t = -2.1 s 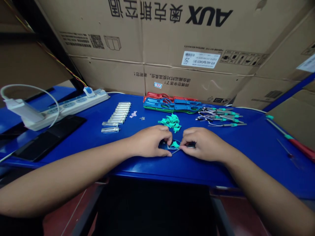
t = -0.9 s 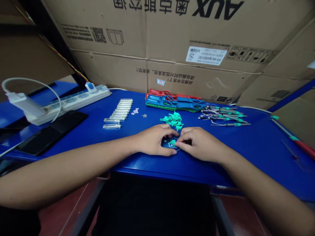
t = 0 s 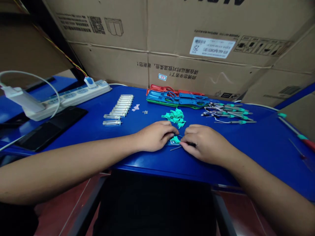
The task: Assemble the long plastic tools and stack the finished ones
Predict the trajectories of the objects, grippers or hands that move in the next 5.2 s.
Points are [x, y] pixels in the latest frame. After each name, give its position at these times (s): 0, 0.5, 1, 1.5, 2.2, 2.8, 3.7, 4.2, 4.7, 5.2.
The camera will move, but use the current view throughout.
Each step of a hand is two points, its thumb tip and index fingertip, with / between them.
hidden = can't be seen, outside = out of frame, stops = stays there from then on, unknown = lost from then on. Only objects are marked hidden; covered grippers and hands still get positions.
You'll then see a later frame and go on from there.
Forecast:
clear fuel cylinder: [112, 123] [112, 123] [112, 123] [112, 123] [112, 123] [112, 123] [112, 123] [112, 123] [112, 117] [131, 122]
left hand: [175, 135]/[180, 135] [174, 134]/[180, 135] [173, 142]/[180, 135] [171, 143]/[180, 137] [171, 134]/[180, 136] [172, 134]/[177, 137] [174, 125]/[179, 127] [136, 83]/[135, 84] [114, 114]/[117, 115] [137, 116]/[136, 116]
right hand: [182, 143]/[182, 146] [183, 144]/[184, 149] [183, 144]/[184, 147] [180, 143]/[179, 149] [178, 142]/[179, 146] [176, 142]/[178, 147] [193, 131]/[190, 133] [205, 105]/[202, 100] [199, 110]/[195, 109] [196, 114]/[191, 114]

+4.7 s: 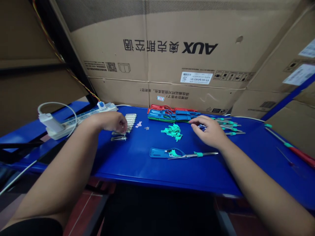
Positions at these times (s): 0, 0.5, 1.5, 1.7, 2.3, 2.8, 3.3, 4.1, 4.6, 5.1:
clear fuel cylinder: [120, 133] [136, 137] [136, 137] [136, 137] [138, 137] [140, 137] [158, 139] [165, 142] [165, 143] [166, 146]
small white plastic lever: hidden hidden hidden [138, 125] [163, 131] [175, 134] [176, 138] [172, 142] [171, 142] [171, 146]
left hand: [122, 131]/[124, 132] [141, 132]/[140, 131] [134, 123]/[137, 124] [136, 126]/[136, 127] [162, 131]/[160, 135] [153, 134]/[152, 132] [161, 141]/[161, 138] [169, 143]/[174, 142] [168, 143]/[174, 141] [169, 145]/[172, 145]
right hand: [192, 125]/[189, 124] [190, 128]/[186, 128] [187, 132]/[183, 131] [186, 133]/[183, 132] [170, 137]/[169, 136] [177, 134]/[176, 136] [178, 137]/[177, 139] [177, 142]/[174, 144] [177, 143]/[174, 145] [176, 145]/[172, 148]

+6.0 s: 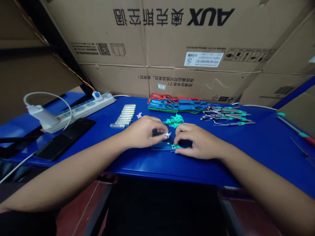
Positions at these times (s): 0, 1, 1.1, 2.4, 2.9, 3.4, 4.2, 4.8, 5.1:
clear fuel cylinder: [162, 135] [163, 145] [163, 145] [165, 144] [164, 144] [162, 142] stops
small white plastic lever: [169, 134] [170, 146] stops
left hand: [166, 137]/[168, 135] [166, 148]/[169, 147] [166, 148]/[169, 147] [170, 146]/[172, 147] [169, 146]/[171, 145] [166, 137]/[166, 136] [166, 146]/[165, 143] [167, 146]/[165, 142] [167, 146]/[171, 141]
right hand: [177, 150]/[176, 146] [177, 147]/[176, 149] [177, 147]/[176, 149] [177, 145]/[175, 148] [177, 141]/[174, 142] [175, 143]/[173, 144] [172, 145]/[171, 146] [175, 152]/[173, 147] [180, 146]/[178, 142]

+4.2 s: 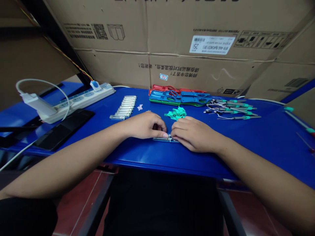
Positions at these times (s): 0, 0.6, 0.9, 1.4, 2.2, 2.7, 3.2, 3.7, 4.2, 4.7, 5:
blue lighter body with metal tube: [174, 141] [174, 140] [180, 140] [179, 140] [178, 140] [191, 141] [189, 142] [190, 142] [189, 142] [190, 141] [188, 138]
clear fuel cylinder: [161, 138] [162, 137] [163, 137] [164, 135] [168, 137] [168, 137] hidden hidden hidden hidden hidden
left hand: [168, 138]/[167, 135] [168, 139]/[166, 135] [169, 138]/[172, 134] [169, 137]/[172, 136] [168, 134]/[173, 136] [169, 132]/[174, 134] [176, 142]/[179, 143] [175, 144]/[179, 144] [176, 143]/[179, 143] [175, 144]/[180, 144] [174, 140]/[178, 141]
right hand: [174, 138]/[173, 138] [177, 145]/[175, 140] [182, 139]/[180, 135] [179, 139]/[179, 142] [178, 137]/[181, 142] [200, 130]/[199, 133] [196, 141]/[193, 143] [195, 141]/[193, 144] [195, 140]/[193, 143] [194, 142]/[194, 143] [192, 140]/[189, 140]

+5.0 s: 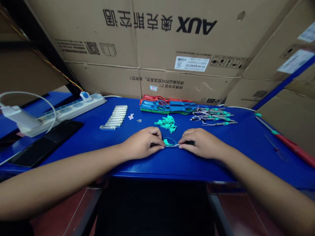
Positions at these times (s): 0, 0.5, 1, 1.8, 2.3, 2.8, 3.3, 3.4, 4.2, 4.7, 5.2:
blue lighter body with metal tube: [176, 146] [175, 144] [173, 145] [173, 145] [168, 145] [169, 144] [167, 146] [167, 145] [175, 144] [170, 138] [168, 137]
blue handle cover: [184, 108] [179, 109] [172, 106] [160, 135] [158, 140] [161, 141] [160, 143] [160, 142] [167, 144] [166, 139] [166, 137]
left hand: [163, 148]/[167, 148] [162, 138]/[165, 137] [160, 130]/[159, 104] [151, 131]/[162, 131] [141, 124]/[152, 121] [153, 146]/[159, 140] [154, 152]/[160, 141] [157, 149]/[161, 142] [167, 146]/[167, 132] [168, 145]/[165, 135] [167, 142]/[162, 135]
right hand: [180, 147]/[178, 147] [188, 113]/[187, 112] [185, 108]/[184, 110] [165, 145]/[160, 133] [164, 147]/[160, 138] [165, 150]/[160, 139] [163, 151]/[159, 140] [162, 151]/[159, 140] [194, 147]/[193, 144] [179, 140]/[179, 141] [174, 138]/[171, 139]

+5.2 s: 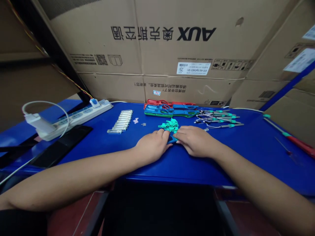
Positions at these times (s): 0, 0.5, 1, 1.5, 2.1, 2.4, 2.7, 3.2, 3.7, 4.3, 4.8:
blue lighter body with metal tube: [172, 140] [157, 116] [162, 116] [163, 117] [160, 139] [154, 147] [153, 147] [153, 145] [152, 144] [166, 145] [167, 145]
blue handle cover: [170, 140] [163, 128] [169, 126] [172, 126] [167, 140] [161, 147] [160, 145] [160, 145] [162, 143] [172, 144] [171, 145]
tiny screw: hidden hidden hidden hidden hidden hidden hidden [144, 125] [162, 126] [177, 131] [177, 142]
left hand: [171, 145]/[166, 138] [159, 112]/[168, 111] [167, 118]/[168, 126] [170, 127]/[161, 144] [134, 96]/[135, 100] [139, 123]/[140, 123] [139, 125]/[140, 126] [141, 126]/[140, 126] [160, 126]/[161, 127] [176, 138]/[178, 134] [177, 150]/[177, 144]
right hand: [177, 141]/[175, 142] [160, 147]/[162, 120] [169, 132]/[165, 116] [171, 132]/[168, 120] [172, 145]/[162, 136] [167, 152]/[157, 143] [165, 151]/[156, 143] [162, 150]/[154, 141] [166, 132]/[164, 130] [179, 130]/[177, 132] [179, 142]/[178, 145]

